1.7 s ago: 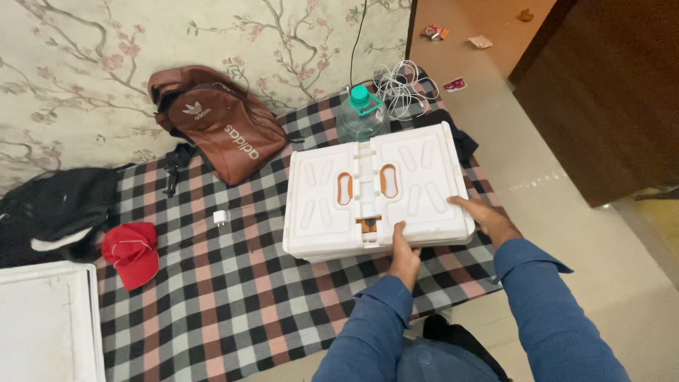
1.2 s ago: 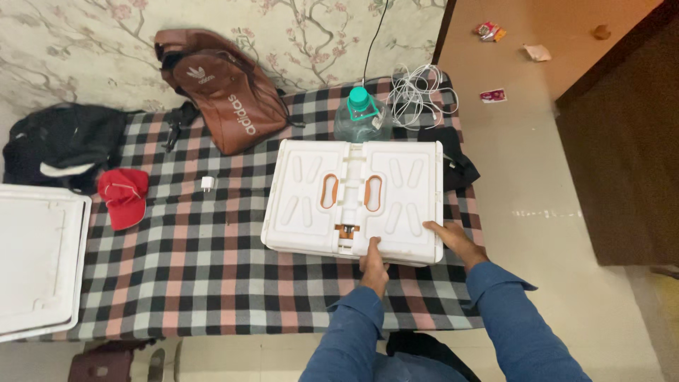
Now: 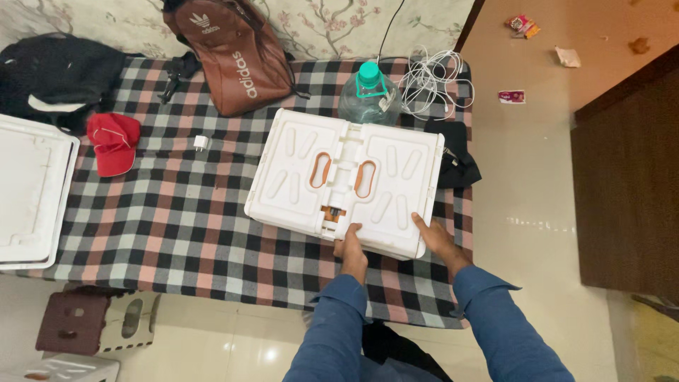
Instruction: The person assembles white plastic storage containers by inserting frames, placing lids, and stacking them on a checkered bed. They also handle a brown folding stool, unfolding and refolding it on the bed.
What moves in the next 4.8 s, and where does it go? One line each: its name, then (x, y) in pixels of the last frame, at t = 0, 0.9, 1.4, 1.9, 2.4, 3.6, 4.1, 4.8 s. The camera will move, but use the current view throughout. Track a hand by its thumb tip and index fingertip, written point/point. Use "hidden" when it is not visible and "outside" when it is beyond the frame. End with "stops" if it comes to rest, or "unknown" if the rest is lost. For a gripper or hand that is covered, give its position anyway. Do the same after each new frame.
folded white storage box with orange handles: (345, 180) (342, 182) (340, 184) (324, 192) (171, 196) stops
white rectangular plastic frame: (30, 196) (30, 196) (30, 196) (30, 196) (30, 196) (30, 196) (30, 196) outside
left hand: (358, 223)/(348, 226) (358, 229)/(342, 238) (363, 230)/(348, 237) (312, 239)/(306, 243) (202, 280)/(199, 274) outside outside outside
right hand: (414, 214)/(419, 220) (412, 215)/(423, 217) (415, 216)/(424, 213) (368, 224)/(379, 204) (235, 262)/(237, 244) outside outside outside

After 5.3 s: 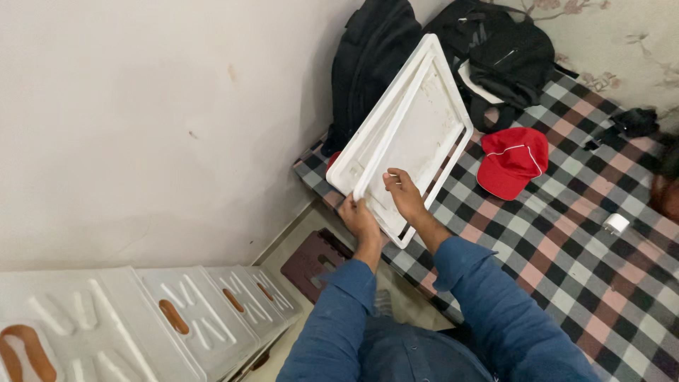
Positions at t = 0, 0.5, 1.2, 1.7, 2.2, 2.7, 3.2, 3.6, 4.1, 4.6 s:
white rectangular plastic frame: (414, 143) (442, 157) (580, 231) (602, 287) (587, 289) (596, 282) stops
white plastic lid: (401, 136) (401, 136) (401, 136) (401, 136) (401, 136) (401, 136) (395, 148) (407, 145) (417, 152) (473, 167)
left hand: (363, 201)/(355, 193) (432, 237)/(424, 222) (567, 358)/(596, 356) outside (581, 379)/(594, 362) (534, 292)/(529, 271) (387, 215)/(378, 203) (372, 199)/(348, 193) (397, 191)/(380, 180) (458, 229)/(441, 216)
right hand: (385, 179)/(390, 173) (419, 193)/(426, 185) (624, 327)/(630, 321) (648, 372)/(644, 372) (629, 365)/(640, 364) (580, 306)/(587, 302) (463, 208)/(468, 198) (414, 200)/(419, 191) (440, 226)/(439, 231) (508, 271)/(498, 274)

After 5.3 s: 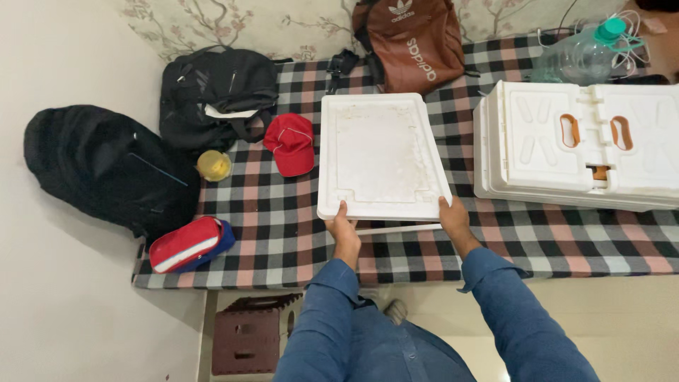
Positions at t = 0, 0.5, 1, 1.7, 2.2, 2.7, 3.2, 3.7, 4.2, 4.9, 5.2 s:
white plastic lid: (380, 157) (393, 159) (386, 161) (395, 157) (420, 148) (569, 153) (640, 155) (609, 144) (605, 136) (620, 123) (626, 121)
left hand: (344, 202)/(332, 198) (348, 210)/(341, 211) (357, 225)/(343, 223) (355, 205)/(351, 210) (377, 204)/(374, 210) (474, 197)/(472, 192) (600, 233)/(581, 223) (539, 196)/(533, 187) (519, 179)/(505, 165) (520, 150)/(507, 139) (521, 151)/(508, 137)
right hand: (440, 196)/(446, 197) (443, 199)/(454, 201) (435, 211)/(446, 207) (450, 196)/(447, 201) (496, 188)/(492, 189) (649, 237)/(636, 233) (648, 246)/(643, 239) (586, 211)/(577, 211) (604, 187)/(592, 192) (596, 179)/(585, 191) (608, 173)/(588, 193)

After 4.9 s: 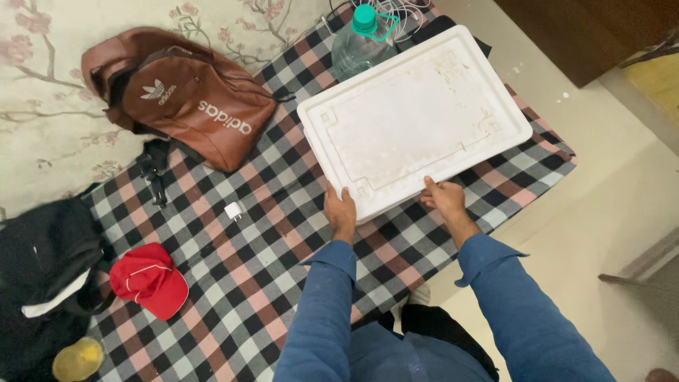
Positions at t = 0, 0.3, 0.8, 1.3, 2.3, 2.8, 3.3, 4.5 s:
white plastic lid: (412, 120) (413, 119) (410, 126) (410, 142) stops
left hand: (346, 189)/(330, 182) (347, 190)/(329, 181) (328, 218)/(317, 214) (309, 329)/(299, 320) outside outside outside outside
right hand: (426, 178)/(426, 189) (429, 173)/(426, 197) (388, 183)/(386, 195) (326, 252)/(324, 258) outside outside outside outside

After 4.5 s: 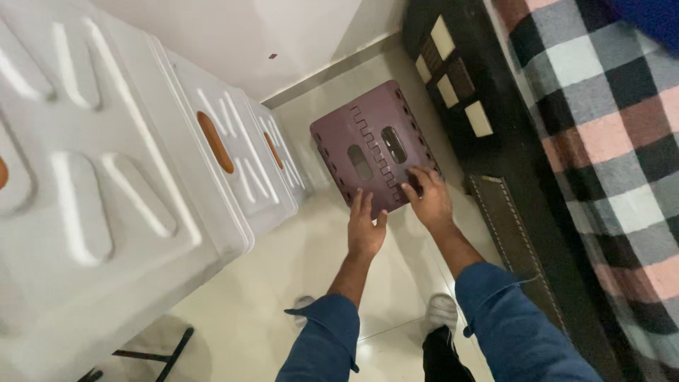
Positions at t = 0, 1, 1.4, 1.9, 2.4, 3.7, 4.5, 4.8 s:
brown folding step stool: (375, 149) (381, 172) (390, 186) (466, 208) (675, 297) outside outside outside
left hand: (384, 212)/(368, 193) (381, 228)/(360, 199) (389, 228)/(375, 201) (490, 236)/(475, 230) unknown
right hand: (403, 186)/(412, 167) (385, 197)/(400, 181) (395, 211)/(407, 200) (504, 248)/(518, 238) outside unknown

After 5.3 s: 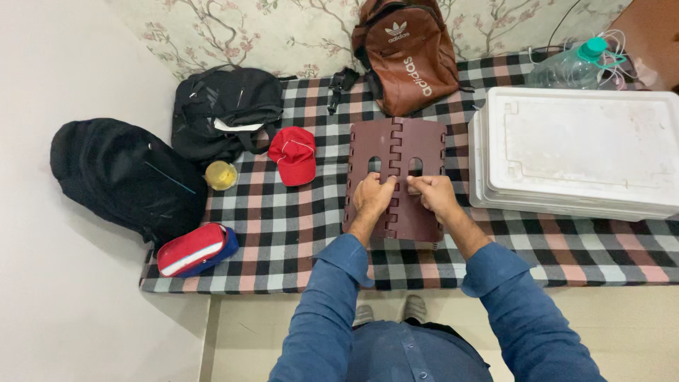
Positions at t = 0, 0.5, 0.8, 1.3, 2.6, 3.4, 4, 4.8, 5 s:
brown folding step stool: (396, 180) (400, 177) (393, 187) (372, 195) (348, 196) (353, 203) (346, 198) (355, 188) (360, 185)
left hand: (394, 177)/(382, 178) (398, 176)/(383, 177) (368, 176)/(364, 186) (323, 160)/(311, 155) (294, 160)/(289, 151) (344, 153)/(359, 150) (332, 154)/(350, 163) (352, 160)/(333, 148) (370, 158)/(353, 140)
right hand: (411, 179)/(408, 185) (421, 172)/(425, 172) (429, 144)/(442, 131) (385, 135)/(393, 146) (364, 118)/(342, 123) (375, 134)/(360, 129) (352, 132)/(348, 154) (389, 172)/(397, 165) (400, 175)/(409, 170)

